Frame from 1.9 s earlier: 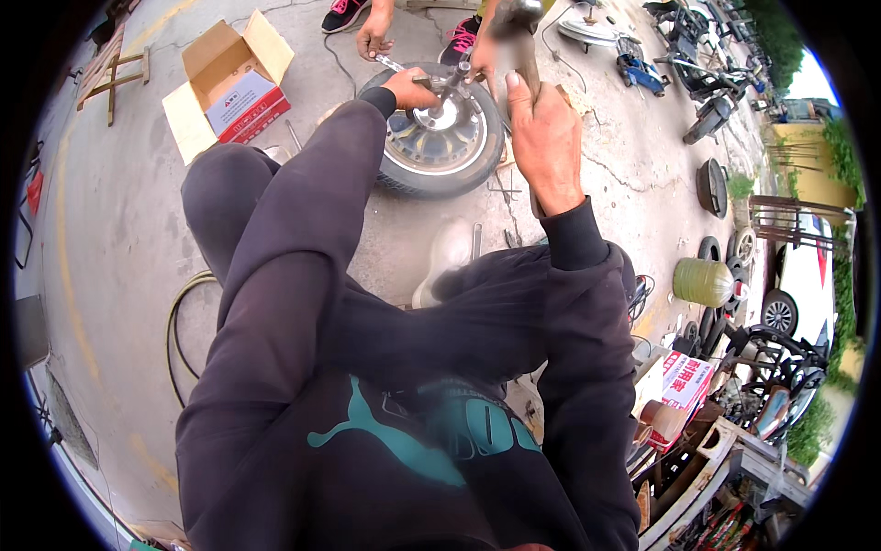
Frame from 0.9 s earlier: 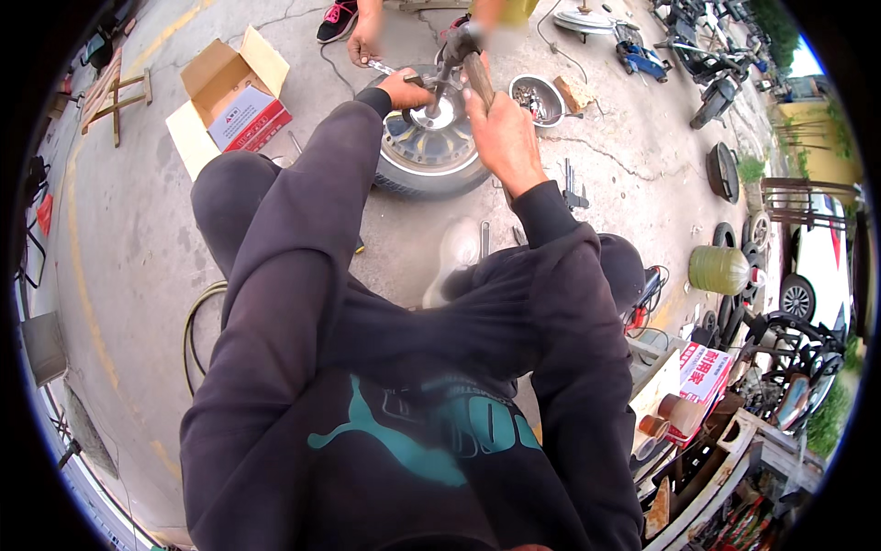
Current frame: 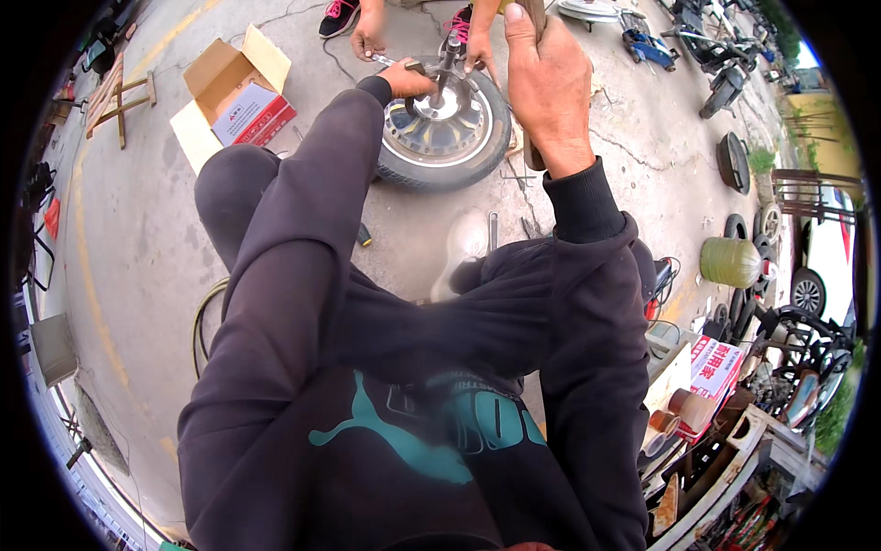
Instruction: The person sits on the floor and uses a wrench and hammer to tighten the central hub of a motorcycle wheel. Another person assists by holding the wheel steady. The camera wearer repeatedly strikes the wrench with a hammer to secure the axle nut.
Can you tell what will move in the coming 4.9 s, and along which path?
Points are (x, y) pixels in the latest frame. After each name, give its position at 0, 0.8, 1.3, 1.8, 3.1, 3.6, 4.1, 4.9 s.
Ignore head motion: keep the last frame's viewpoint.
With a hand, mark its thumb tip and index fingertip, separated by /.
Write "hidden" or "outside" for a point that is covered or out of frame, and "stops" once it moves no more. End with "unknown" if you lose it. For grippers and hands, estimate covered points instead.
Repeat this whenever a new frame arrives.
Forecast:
wooden-handled hammer: (531, 28) (542, 26) (504, 75) (629, 99) (511, 219) stops
left hand: (435, 91)/(430, 90) (439, 88)/(432, 88) (440, 85)/(428, 88) (430, 88)/(422, 86) (447, 85)/(446, 76) (431, 84)/(440, 81) (437, 88)/(440, 83) (447, 87)/(450, 75)
right hand: (506, 14)/(522, 39) (512, 10)/(516, 32) (492, 39)/(497, 62) (615, 100)/(622, 124) (468, 46)/(481, 48) (453, 49)/(468, 49) (465, 53)/(476, 49) (462, 53)/(470, 50)

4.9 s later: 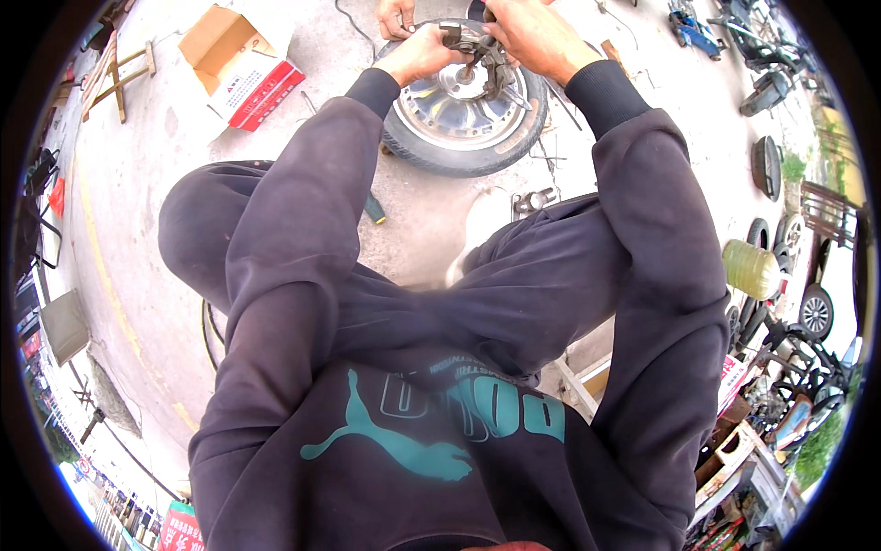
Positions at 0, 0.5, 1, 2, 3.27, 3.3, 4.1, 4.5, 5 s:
left hand: (472, 59)/(476, 44) (466, 66)/(477, 50) (467, 60)/(471, 52) (464, 56)/(478, 41) (438, 63)/(434, 50) (438, 63)/(434, 50) (447, 66)/(443, 53) (457, 67)/(452, 42) (465, 58)/(461, 46)

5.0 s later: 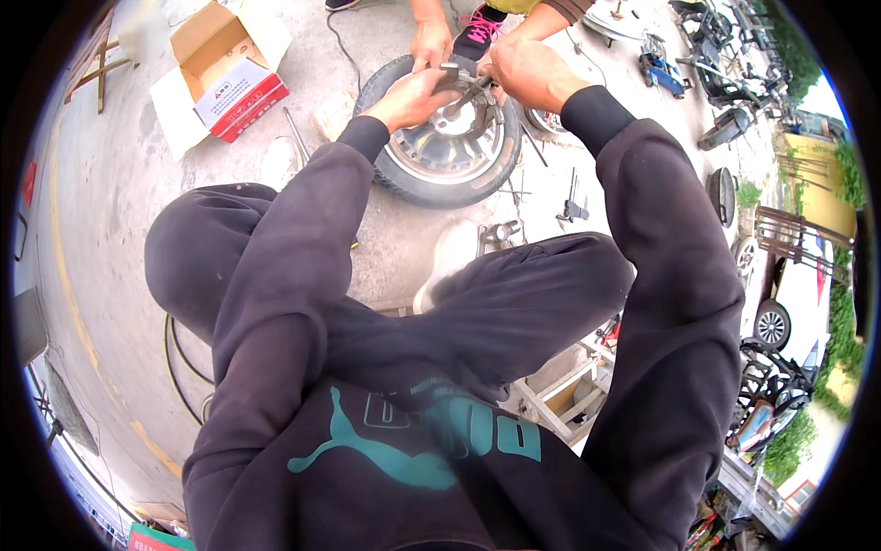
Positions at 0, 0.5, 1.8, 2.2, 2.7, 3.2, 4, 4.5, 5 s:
metal bearing puller: (475, 85) (460, 88) (492, 93) (479, 82) (478, 84) (476, 83) (472, 82) (459, 84) (457, 89)
left hand: (458, 96)/(455, 83) (456, 103)/(453, 86) (491, 105)/(473, 97) (474, 96)/(457, 90) (474, 97)/(454, 92) (477, 94)/(457, 91) (475, 93)/(455, 87) (465, 78)/(452, 71) (473, 97)/(445, 63)
right hand: (499, 74)/(503, 73) (493, 86)/(496, 77) (506, 87)/(517, 91) (497, 82)/(506, 77) (501, 82)/(508, 75) (499, 79)/(505, 68) (490, 74)/(503, 73) (558, 231)/(558, 239) (477, 289)/(477, 282)

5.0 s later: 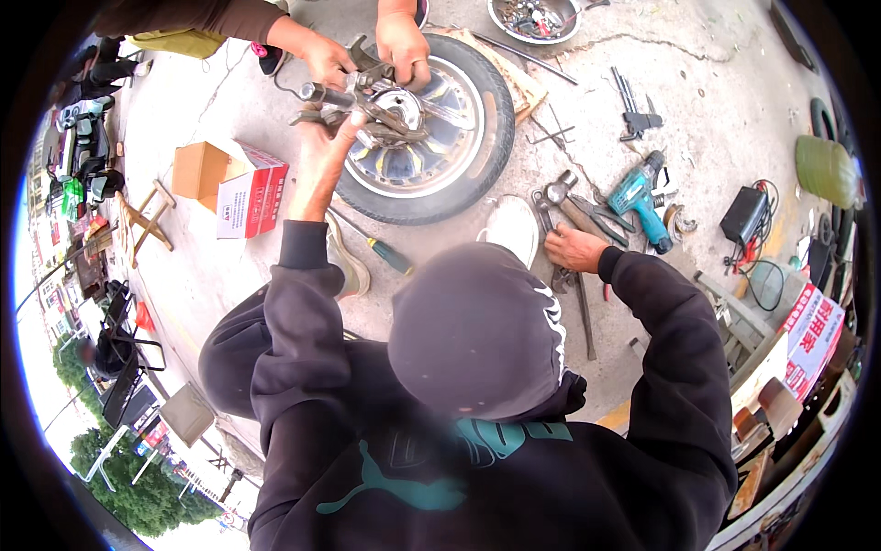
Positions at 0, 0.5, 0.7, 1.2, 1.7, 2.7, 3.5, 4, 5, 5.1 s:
metal bearing puller: (355, 106) (352, 103) (355, 101) (363, 88) (369, 83) (355, 96) (377, 80) (387, 84) (370, 96) (364, 97)
large adjustable wrench: (552, 237) (569, 255) (576, 243) (562, 47) (448, 85) (416, 105) (410, 120) (382, 176) outside outside
left hand: (363, 110)/(334, 86) (362, 101)/(350, 91) (356, 112)/(345, 100) (377, 107)/(352, 81) (384, 105)/(352, 79) (372, 115)/(363, 90) (372, 95)/(367, 91) (404, 115)/(358, 80) (406, 122)/(337, 85) (398, 120)/(328, 88)
right hand: (559, 258)/(557, 249) (562, 268)/(563, 263) (598, 249)/(599, 244) (531, 3)/(523, 31) (384, 50)/(395, 62) (341, 93)/(363, 108) (397, 159)/(404, 72) (443, 253)/(395, 207) outside outside

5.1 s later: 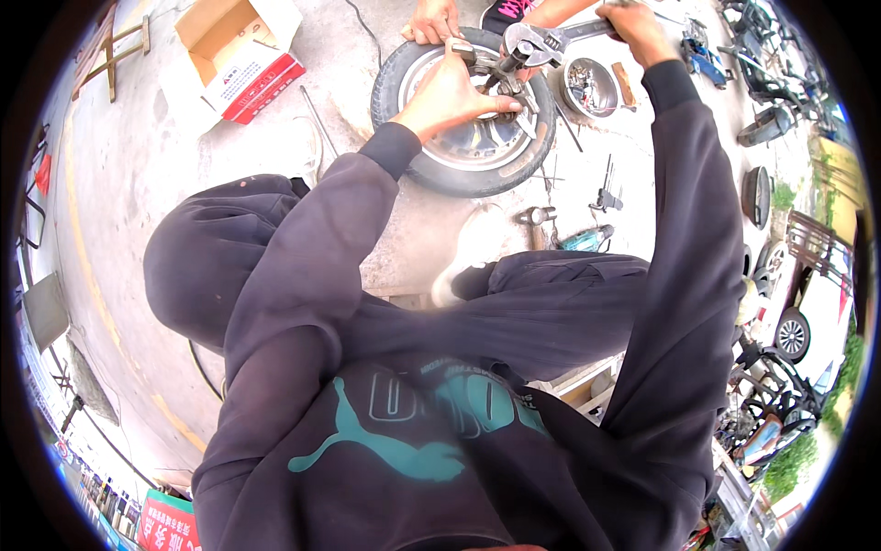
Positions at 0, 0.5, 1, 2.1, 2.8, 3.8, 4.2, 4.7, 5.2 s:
metal bearing puller: (498, 70) (497, 67) (506, 74) (521, 73) (531, 72) (525, 67) (524, 68) (522, 70) (511, 67)
large adjustable wrench: (574, 33) (499, 144) (552, 6) (627, 66) (581, 4) (623, 50) (412, 93) (605, 110) (613, 38)
left hand: (514, 107)/(468, 39) (520, 107)/(478, 50) (527, 115)/(479, 53) (536, 110)/(482, 62) (544, 117)/(494, 63) (538, 104)/(492, 55) (544, 110)/(496, 66) (537, 105)/(488, 57) (531, 101)/(488, 54)
right hand: (605, 12)/(609, 17) (489, 247)/(468, 209) outside (640, 37)/(645, 59) outside (676, 12)/(666, 17) (382, 103)/(413, 79) (687, 160)/(664, 149) outside/(672, 2)

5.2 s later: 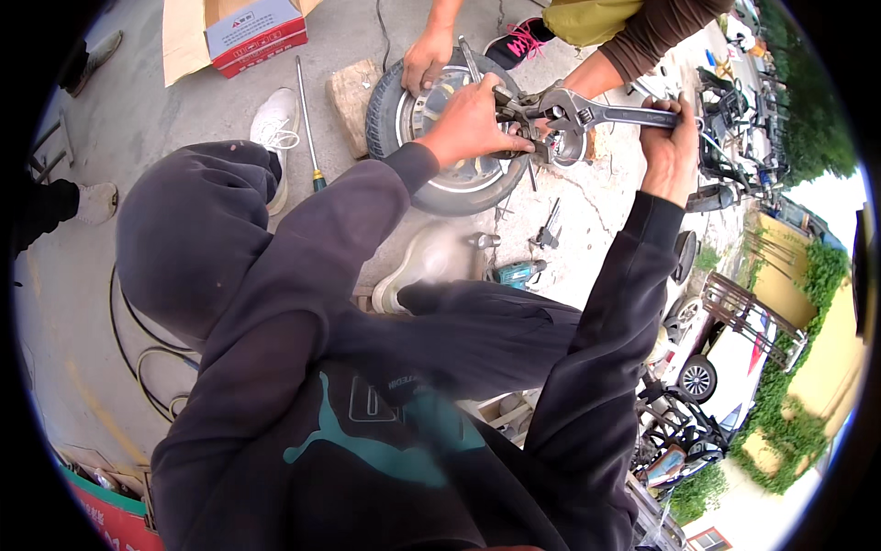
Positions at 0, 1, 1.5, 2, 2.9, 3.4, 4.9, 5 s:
metal bearing puller: (519, 113) (518, 113) (519, 114) (536, 123) (509, 115) (508, 117) (516, 133) (510, 130)
large adjustable wrench: (613, 114) (529, 160) (613, 152) (607, 76) (598, 118) (540, 75) (559, 105) (552, 88)
left hand: (526, 148)/(502, 94) (527, 146)/(504, 95) (523, 145)/(498, 94) (538, 162)/(515, 101) (515, 149)/(495, 102) (518, 157)/(498, 106) (515, 164)/(493, 110) (520, 170)/(495, 116)
right hand: (683, 97)/(677, 104) (468, 181)/(489, 169) (680, 182)/(670, 170) (653, 28)/(650, 37) (676, 136)/(664, 132) outside outside outside

